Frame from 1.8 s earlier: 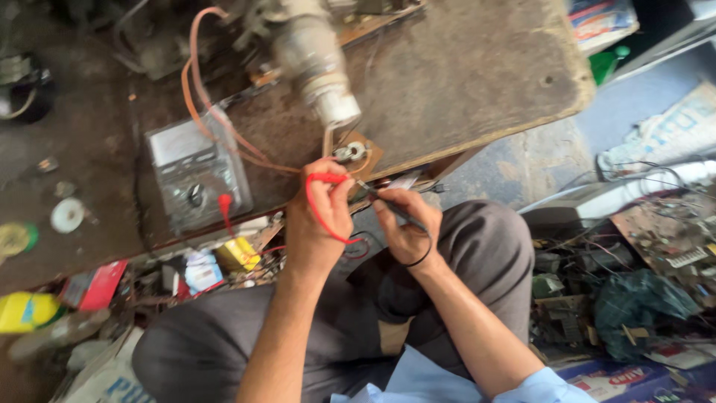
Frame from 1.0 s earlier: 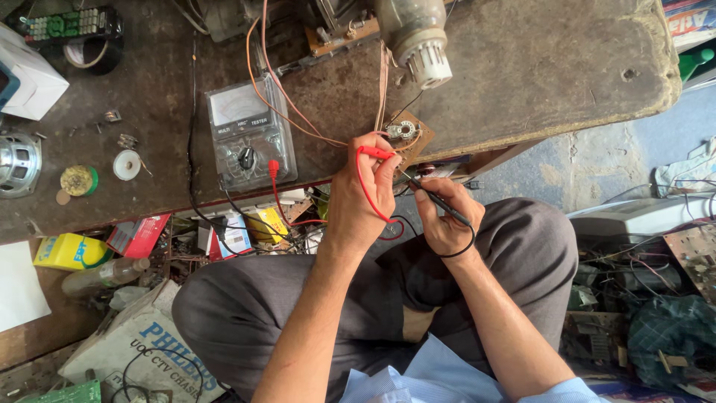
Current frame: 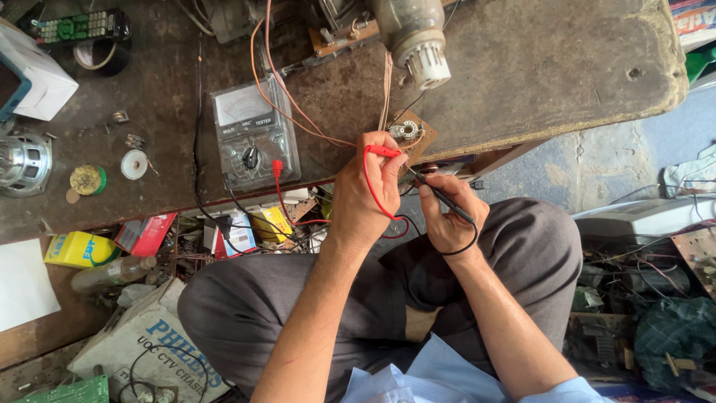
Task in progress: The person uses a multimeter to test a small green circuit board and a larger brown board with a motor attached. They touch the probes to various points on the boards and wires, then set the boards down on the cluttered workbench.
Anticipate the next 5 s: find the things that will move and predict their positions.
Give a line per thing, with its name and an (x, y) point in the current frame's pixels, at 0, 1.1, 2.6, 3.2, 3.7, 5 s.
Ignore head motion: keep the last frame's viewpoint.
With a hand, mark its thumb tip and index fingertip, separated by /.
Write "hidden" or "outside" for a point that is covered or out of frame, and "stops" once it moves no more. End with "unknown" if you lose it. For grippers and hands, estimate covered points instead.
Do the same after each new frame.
red multimeter probe: (384, 151) (385, 157) (382, 160) (382, 159) (376, 179) (368, 170)
left hand: (402, 152)/(390, 145) (402, 157)/(392, 150) (400, 157)/(390, 149) (400, 156)/(388, 148) (391, 171)/(378, 165) (384, 164)/(375, 160)

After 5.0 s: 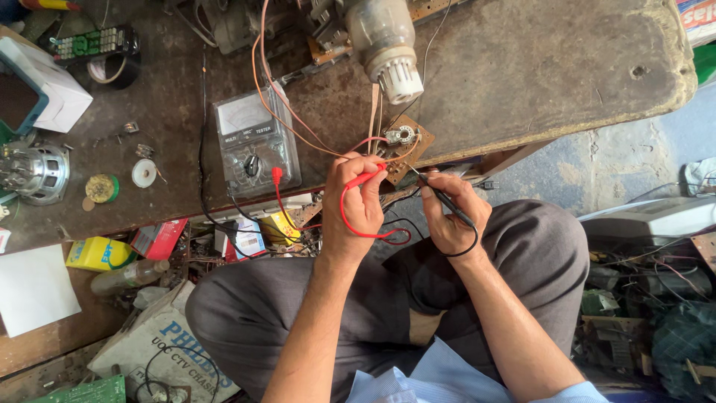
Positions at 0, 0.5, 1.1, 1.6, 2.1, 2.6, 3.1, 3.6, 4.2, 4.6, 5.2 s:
red multimeter probe: (366, 176) (366, 175) (372, 178) (376, 176) (379, 177) (378, 176) (378, 177) (412, 274) (452, 273) (486, 232) (449, 201)
black multimeter probe: (445, 199) (446, 200) (464, 168) (457, 147) (451, 146) (454, 147) (454, 149) (467, 245) (387, 256) (315, 209) (365, 190)
left hand: (382, 169)/(372, 165) (382, 168)/(371, 165) (389, 169)/(375, 165) (384, 173)/(377, 163) (382, 174)/(378, 160) (384, 172)/(379, 163) (383, 173)/(379, 163) (417, 264)/(414, 260) (393, 261)/(388, 246) (333, 215)/(333, 203) (378, 185)/(368, 177)
right hand: (426, 186)/(434, 180) (427, 186)/(435, 181) (440, 169)/(456, 155) (435, 157)/(446, 136) (430, 159)/(438, 143) (429, 159)/(439, 146) (428, 159)/(437, 144) (446, 236)/(438, 222) (441, 272)/(441, 253) (474, 221)/(481, 210) (441, 195)/(442, 189)

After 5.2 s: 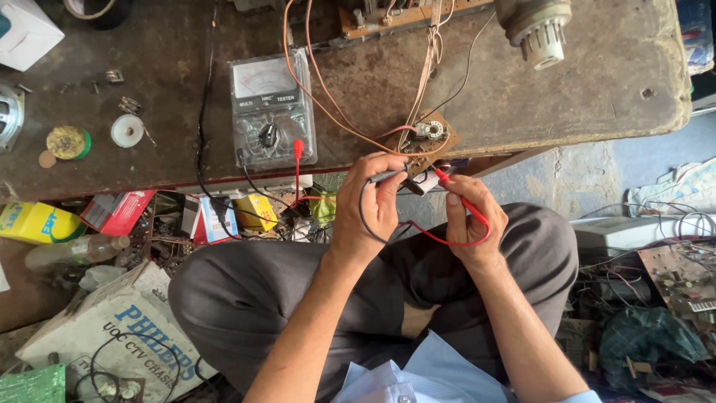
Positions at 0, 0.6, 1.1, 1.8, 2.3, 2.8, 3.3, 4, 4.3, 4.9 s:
red multimeter probe: (460, 196) (460, 196) (460, 196) (472, 188) (458, 185) (453, 178) (443, 181) (458, 188) (448, 181) (443, 181)
black multimeter probe: (387, 175) (389, 169) (389, 172) (394, 170) (399, 169) stops
right hand: (451, 189)/(454, 183) (451, 191)/(452, 183) (451, 191)/(452, 183) (461, 184)/(469, 178) (447, 180)/(459, 179) (444, 175)/(453, 170) (434, 176)/(437, 172) (447, 181)/(459, 180) (438, 175)/(444, 172) (433, 176)/(439, 174)

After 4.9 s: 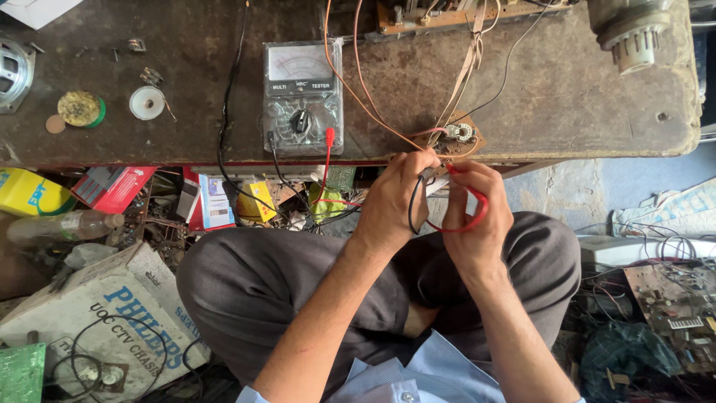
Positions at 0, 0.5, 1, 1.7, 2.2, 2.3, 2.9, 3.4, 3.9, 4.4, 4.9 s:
red multimeter probe: (467, 185) (485, 200) (478, 194) (478, 193) (480, 190) (480, 190) (477, 191) (463, 188) (461, 186) (484, 247) (398, 231)
black multimeter probe: (426, 172) (425, 171) (420, 174) (422, 174) (431, 170) (431, 169) (428, 172) (430, 172) (432, 170) (452, 280) (457, 276)
left hand: (428, 178)/(432, 160) (421, 175)/(429, 159) (426, 175)/(428, 160) (429, 172)/(430, 161) (432, 173)/(436, 159) (432, 171)/(435, 158) (428, 175)/(434, 160) (434, 177)/(437, 161) (434, 178)/(436, 159) (456, 262)/(452, 245) (422, 229)/(419, 215)
right hand: (456, 179)/(463, 177) (475, 192)/(483, 195) (467, 186)/(477, 189) (468, 186)/(478, 189) (469, 182)/(480, 184) (470, 182)/(481, 184) (466, 185)/(479, 188) (455, 183)/(463, 186) (452, 181)/(460, 178) (473, 237)/(461, 230) (456, 273)/(462, 258)

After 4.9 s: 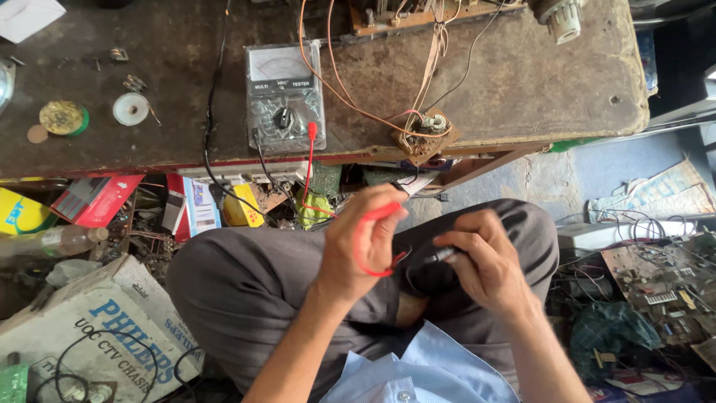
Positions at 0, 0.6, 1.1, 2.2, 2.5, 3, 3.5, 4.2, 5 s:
red multimeter probe: (384, 212) (388, 163) (400, 164) (403, 160) (405, 160) (409, 161) (411, 159) (406, 155) (594, 189)
black multimeter probe: (443, 255) (457, 189) (454, 190) (458, 187) (457, 184) (449, 178) (460, 172) (465, 173) (610, 202)
left hand: (406, 208)/(403, 194) (403, 159)/(400, 147) (411, 163)/(409, 148) (412, 157)/(413, 145) (412, 161)/(413, 145) (412, 161)/(413, 147) (414, 159)/(413, 144) (412, 157)/(411, 143) (440, 286)/(435, 277)
right hand: (442, 252)/(446, 237) (449, 183)/(453, 176) (444, 184)/(449, 176) (448, 180)/(457, 172) (444, 177)/(452, 168) (437, 172)/(446, 164) (447, 166)/(451, 160) (454, 167)/(457, 161) (580, 199)/(576, 199)

